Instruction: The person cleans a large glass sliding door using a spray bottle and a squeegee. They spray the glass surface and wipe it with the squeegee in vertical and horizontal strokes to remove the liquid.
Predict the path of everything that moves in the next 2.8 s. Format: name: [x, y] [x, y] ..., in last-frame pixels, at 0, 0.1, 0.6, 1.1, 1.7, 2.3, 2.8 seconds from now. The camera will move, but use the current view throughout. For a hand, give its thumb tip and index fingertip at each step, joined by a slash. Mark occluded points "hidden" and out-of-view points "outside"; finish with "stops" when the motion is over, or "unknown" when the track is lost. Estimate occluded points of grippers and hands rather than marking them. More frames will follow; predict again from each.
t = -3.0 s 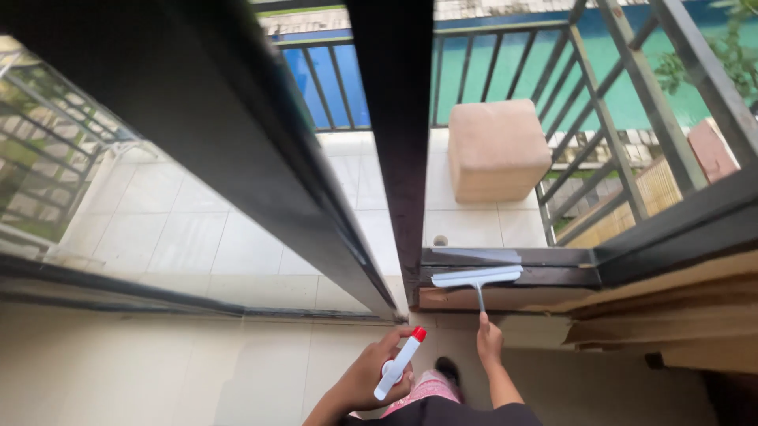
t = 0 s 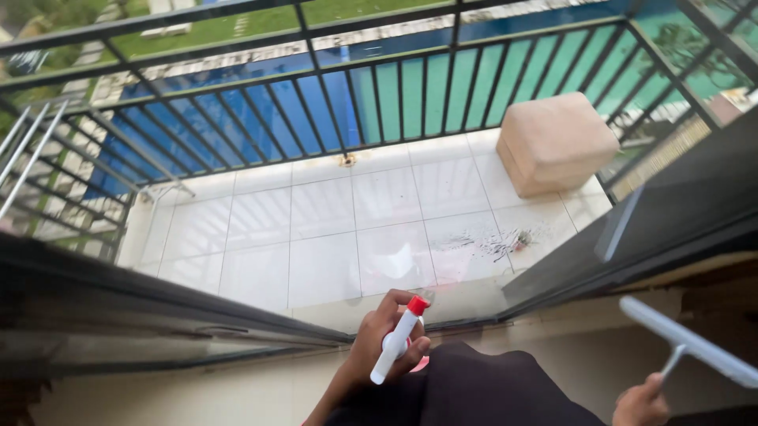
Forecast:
white spray bottle with red nozzle: [398, 342] [381, 339] [330, 345] [336, 340] [446, 310] [557, 302] [575, 307]
gray squeegee: [685, 344] [729, 352] [630, 196] [580, 206] [572, 285] outside outside
left hand: [429, 340]/[423, 307] [413, 341]/[413, 301] [353, 356]/[368, 321] [358, 355]/[371, 320] [467, 330]/[480, 293] [591, 317]/[590, 274] [611, 325]/[610, 280]
right hand: [665, 374]/[625, 390] [698, 398]/[656, 404] [582, 291]/[555, 281] [538, 274]/[508, 281] [560, 332]/[539, 347] outside outside/[723, 191]

